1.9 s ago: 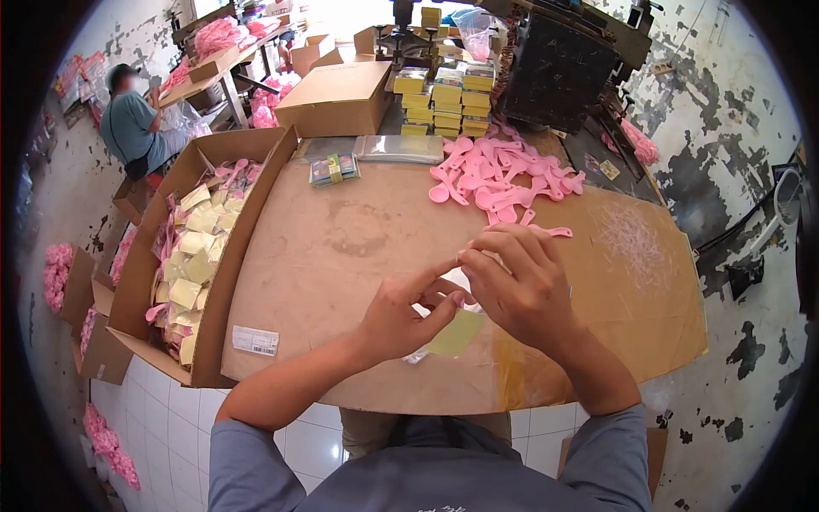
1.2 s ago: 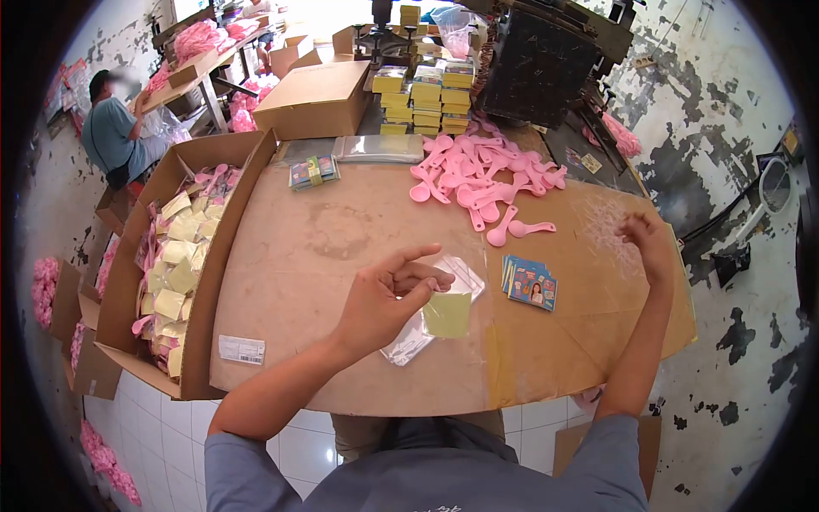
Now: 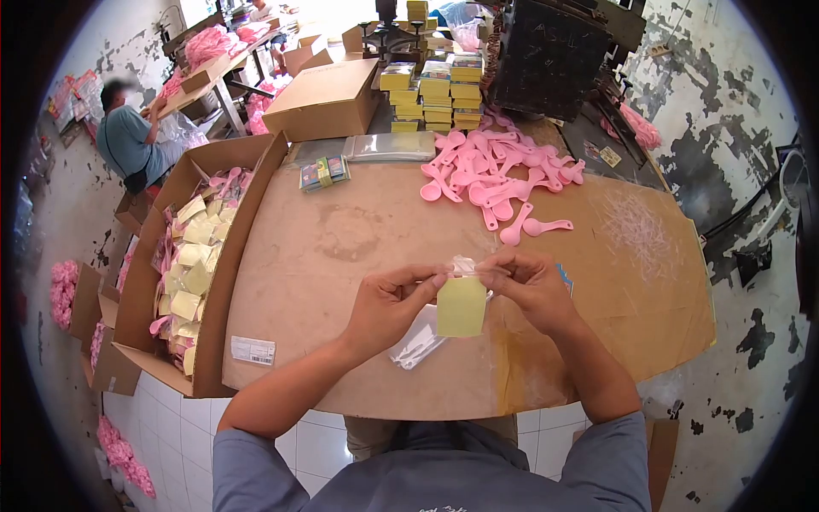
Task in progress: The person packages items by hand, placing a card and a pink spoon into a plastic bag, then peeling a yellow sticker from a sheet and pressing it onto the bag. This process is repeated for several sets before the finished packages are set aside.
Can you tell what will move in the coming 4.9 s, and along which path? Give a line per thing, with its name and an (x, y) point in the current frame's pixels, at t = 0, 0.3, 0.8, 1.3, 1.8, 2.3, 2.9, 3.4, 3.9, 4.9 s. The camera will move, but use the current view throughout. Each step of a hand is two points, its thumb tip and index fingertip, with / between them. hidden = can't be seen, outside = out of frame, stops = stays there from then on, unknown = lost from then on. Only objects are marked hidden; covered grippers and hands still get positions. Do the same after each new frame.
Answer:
clear packet with yellow-backed card and spoon: (461, 305) (463, 313) (466, 310) (454, 286) hidden hidden hidden hidden hidden hidden
blue picture card with yellow back: (566, 279) (566, 279) (566, 279) (552, 288) (545, 293) (548, 286) (481, 313) (505, 278) (515, 269) (512, 283)
clear plastic bag: hidden hidden hidden hidden (435, 311) (435, 311) (434, 309) (447, 285) (448, 293) (445, 307)
left hand: (438, 282)/(446, 271) (436, 281)/(450, 270) (443, 282)/(451, 274) (438, 285)/(441, 262) (425, 272)/(417, 253) (436, 297)/(432, 276) (431, 278)/(424, 275) (441, 279)/(434, 249) (446, 288)/(443, 264) (450, 298)/(451, 276)
right hand: (486, 279)/(477, 273) (493, 278)/(479, 274) (487, 283)/(476, 267) (493, 286)/(480, 260) (552, 286)/(548, 262) (552, 274)/(553, 261) (486, 309)/(479, 298) (504, 278)/(500, 265) (518, 270)/(516, 254) (511, 276)/(507, 263)

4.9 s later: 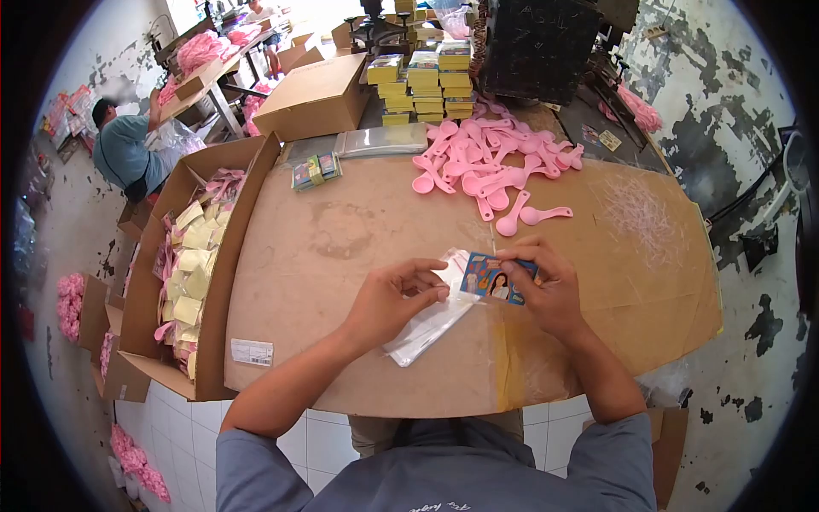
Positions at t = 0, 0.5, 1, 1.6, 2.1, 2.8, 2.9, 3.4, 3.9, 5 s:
blue picture card with yellow back: (496, 279) (472, 309) (473, 304) (435, 322) (427, 303) (427, 310) (429, 315) (430, 320) (431, 317) (427, 349)
clear plastic bag: (439, 302) (443, 314) (444, 315) (438, 319) (428, 300) (431, 305) (433, 310) (433, 315) (434, 313) (433, 332)
pink plastic spoon: (544, 215) (544, 215) (544, 215) (544, 215) (522, 245) (488, 281) (483, 264) (485, 274) (490, 279) (434, 324)
left hand: (443, 293)/(444, 271) (443, 299)/(447, 274) (447, 304)/(453, 277) (446, 303)/(452, 281) (436, 284)/(443, 262) (441, 296)/(447, 270) (444, 300)/(451, 273) (445, 303)/(455, 277) (444, 303)/(453, 277) (445, 314)/(464, 295)
right hand: (505, 268)/(500, 255) (483, 295)/(473, 286) (479, 292)/(475, 275) (479, 302)/(471, 290) (549, 242)/(538, 236) (517, 259)/(510, 256) (518, 247)/(512, 244) (516, 256)/(510, 254) (518, 260)/(513, 258) (481, 286)/(453, 255)

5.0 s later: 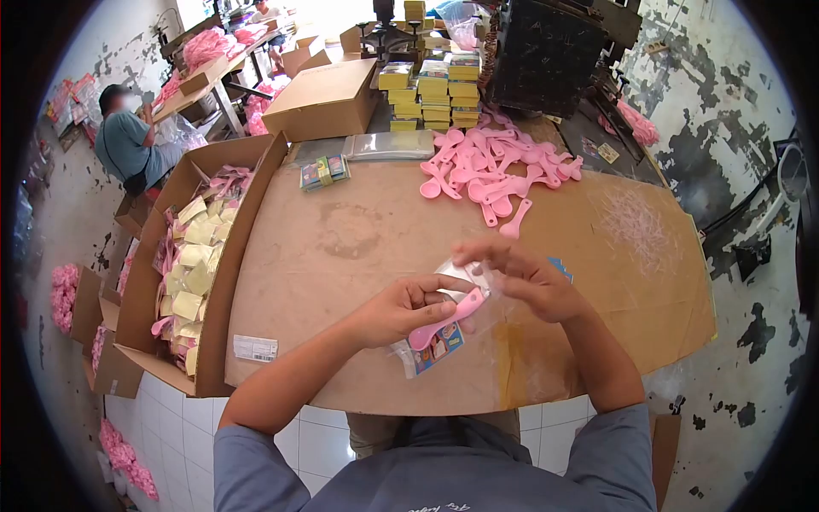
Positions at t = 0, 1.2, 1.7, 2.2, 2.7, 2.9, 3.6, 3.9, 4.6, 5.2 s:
blue picture card with yellow back: (436, 346) (448, 351) (452, 334) (460, 322) (464, 315) (468, 314) (463, 306) (462, 294) hidden hidden
clear plastic bag: (442, 330) (452, 341) (453, 326) (462, 317) (465, 311) (468, 312) (463, 302) (462, 290) hidden hidden
blue picture card with yellow back: (561, 270) (561, 270) (561, 270) (561, 270) (561, 270) (561, 270) (561, 270) (561, 270) (561, 270) (552, 288)
left hand: (456, 312)/(472, 294) (452, 317)/(465, 270) (448, 291)/(460, 259) (449, 279)/(460, 266) (443, 281)/(455, 271) (445, 285)/(458, 276) (445, 284)/(451, 268) (448, 293)/(450, 274) (431, 277)/(428, 249) (433, 284)/(424, 274)
right hand: (492, 284)/(466, 255) (476, 272)/(476, 253) (649, 227)/(644, 211) (481, 301)/(477, 281) (491, 279)/(482, 273) (498, 282)/(486, 277) (486, 294)/(478, 262) (490, 285)/(481, 256) (659, 229)/(652, 218) (556, 285)/(558, 265)

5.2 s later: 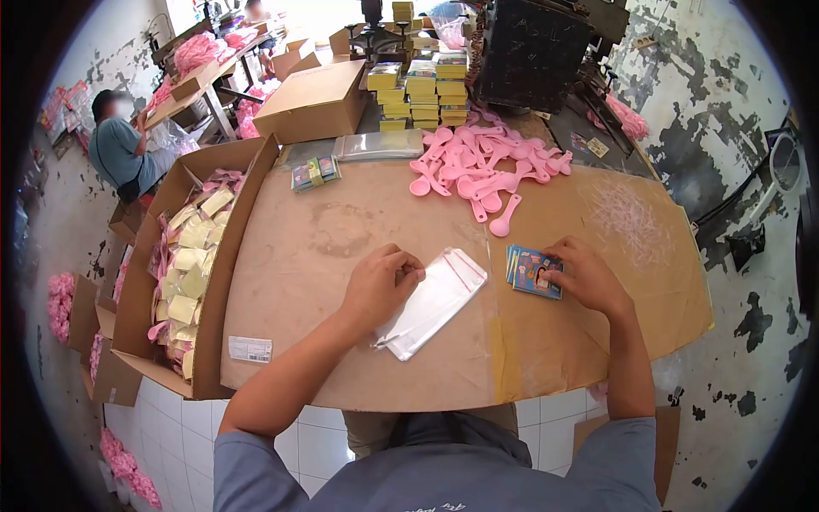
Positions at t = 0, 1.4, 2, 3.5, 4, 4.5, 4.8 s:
blue picture card with yellow back: (539, 276) (486, 248) (455, 264) (433, 315) (431, 334) (434, 331) (436, 329)
clear plastic bag: (434, 303) (433, 261) (450, 273) (435, 314) (430, 330) (452, 287) (446, 317)
pink plastic spoon: (504, 218) (504, 218) (504, 218) (470, 287) (430, 326) (463, 287) hidden
left hand: (424, 279)/(415, 270) (423, 262)/(421, 244) (433, 274)/(433, 244) (444, 293)/(449, 279) (450, 299)/(463, 288) (452, 299)/(466, 270) (442, 290)/(451, 265)
right hand: (547, 277)/(549, 258) (489, 250)/(487, 240) (477, 268)/(473, 246) (498, 275)/(486, 265) (469, 301)/(466, 296) (476, 272)/(477, 264) (470, 257)/(468, 243)

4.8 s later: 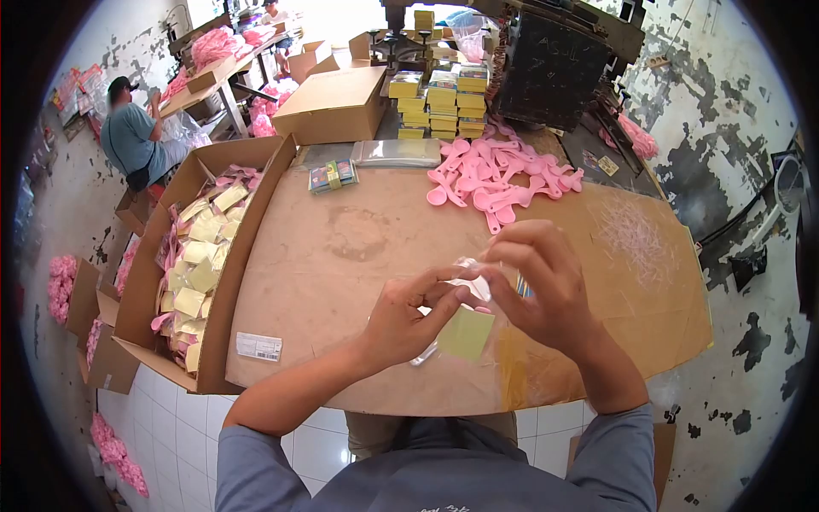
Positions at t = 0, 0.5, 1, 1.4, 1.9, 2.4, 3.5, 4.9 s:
blue picture card with yellow back: (466, 333) (464, 336) (457, 309) (461, 308) (465, 310) (465, 312) hidden hidden
clear plastic bag: (467, 324) (467, 330) (459, 304) (462, 304) (465, 309) (465, 311) hidden hidden
blue picture card with yellow back: (563, 281) (563, 281) (563, 281) (563, 281) (563, 281) (563, 281) (547, 288) (475, 304)
left hand: (460, 298)/(470, 275) (465, 308)/(471, 278) (448, 274)/(450, 274) (453, 278)/(455, 271) (446, 285)/(453, 277) (446, 285)/(452, 279) (428, 269)/(419, 253) (424, 257)/(423, 244)
right hand: (492, 268)/(493, 254) (520, 245)/(527, 227) (654, 252)/(658, 224) (486, 296)/(479, 271) (490, 282)/(483, 275) (492, 287)/(483, 281) (553, 282)/(554, 262) (487, 310)/(482, 297)

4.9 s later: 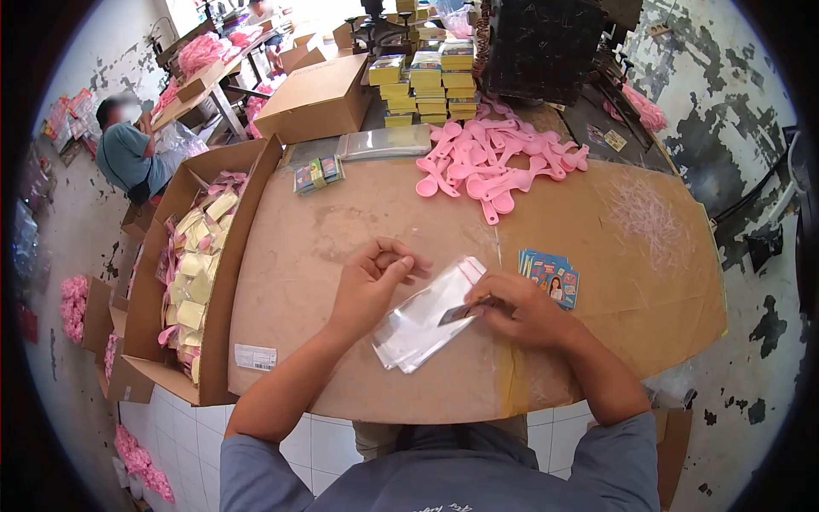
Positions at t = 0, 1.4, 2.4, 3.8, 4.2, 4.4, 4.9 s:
blue picture card with yellow back: (465, 311) (430, 322) (434, 338) (393, 357) (413, 365) (388, 379) (425, 347)
clear plastic bag: (416, 307) (435, 315) (441, 328) (418, 344) (433, 342) (405, 359) (432, 330)
pink plastic spoon: hidden (515, 177) (468, 293) (446, 335) (448, 329) (411, 350) hidden
left hand: (409, 260)/(409, 245) (440, 289)/(446, 263) (451, 300)/(460, 281) (433, 311)/(434, 306) (430, 290)/(447, 291) (431, 315)/(464, 305) (424, 321)/(445, 282)
right hand: (482, 313)/(476, 299) (512, 211)/(499, 195) (483, 274)/(487, 249) (478, 311)/(467, 293) (489, 331)/(447, 297) (445, 329)/(412, 289) (455, 299)/(431, 263)

